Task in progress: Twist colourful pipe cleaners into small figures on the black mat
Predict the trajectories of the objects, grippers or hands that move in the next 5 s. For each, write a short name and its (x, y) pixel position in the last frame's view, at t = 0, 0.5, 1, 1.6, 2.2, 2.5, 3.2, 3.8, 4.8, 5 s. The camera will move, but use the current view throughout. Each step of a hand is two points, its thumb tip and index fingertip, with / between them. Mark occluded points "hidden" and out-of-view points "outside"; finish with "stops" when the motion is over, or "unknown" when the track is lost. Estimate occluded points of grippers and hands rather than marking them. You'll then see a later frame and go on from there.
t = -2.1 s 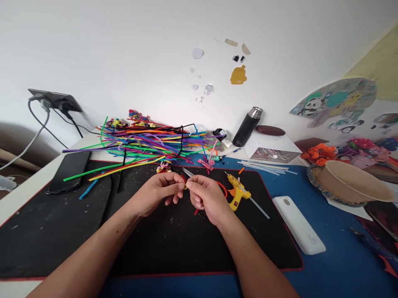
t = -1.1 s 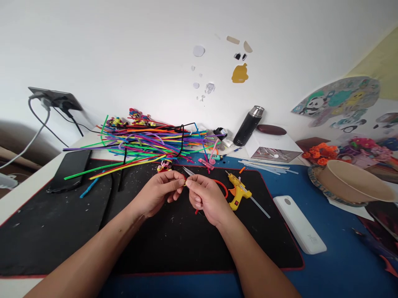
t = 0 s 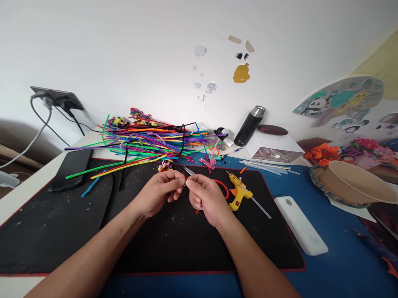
left hand: (188, 181)/(184, 184) (191, 184)/(187, 184) (186, 176)/(181, 184) (184, 172)/(181, 184) (188, 179)/(184, 183) (186, 178)/(182, 183) (186, 177)/(182, 183) (188, 179)/(182, 186) stops

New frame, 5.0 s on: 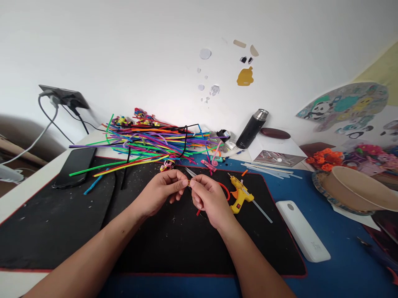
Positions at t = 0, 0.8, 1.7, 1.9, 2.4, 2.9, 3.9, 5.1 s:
right hand: (189, 179)/(192, 187) (189, 179)/(192, 186) (189, 179)/(192, 186) (190, 179)/(192, 186) (190, 178)/(191, 185) (191, 178)/(192, 185) (189, 184)/(189, 187) (190, 187)/(189, 191)

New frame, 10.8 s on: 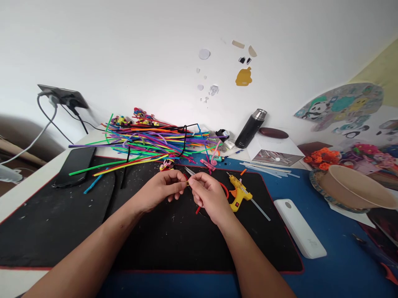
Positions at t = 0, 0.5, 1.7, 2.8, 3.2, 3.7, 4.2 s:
left hand: (191, 185)/(185, 188) (190, 183)/(183, 187) (190, 184)/(190, 182) (188, 181)/(188, 180) (188, 181)/(188, 180) (188, 181)/(189, 180) (188, 181)/(191, 178)

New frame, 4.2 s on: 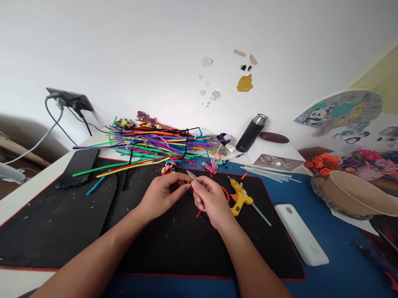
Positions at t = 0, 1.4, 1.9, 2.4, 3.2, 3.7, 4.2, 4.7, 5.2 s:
left hand: (189, 185)/(193, 181) (191, 183)/(185, 187) (191, 184)/(185, 188) (189, 181)/(184, 186) (190, 183)/(184, 187) (191, 183)/(185, 190) stops

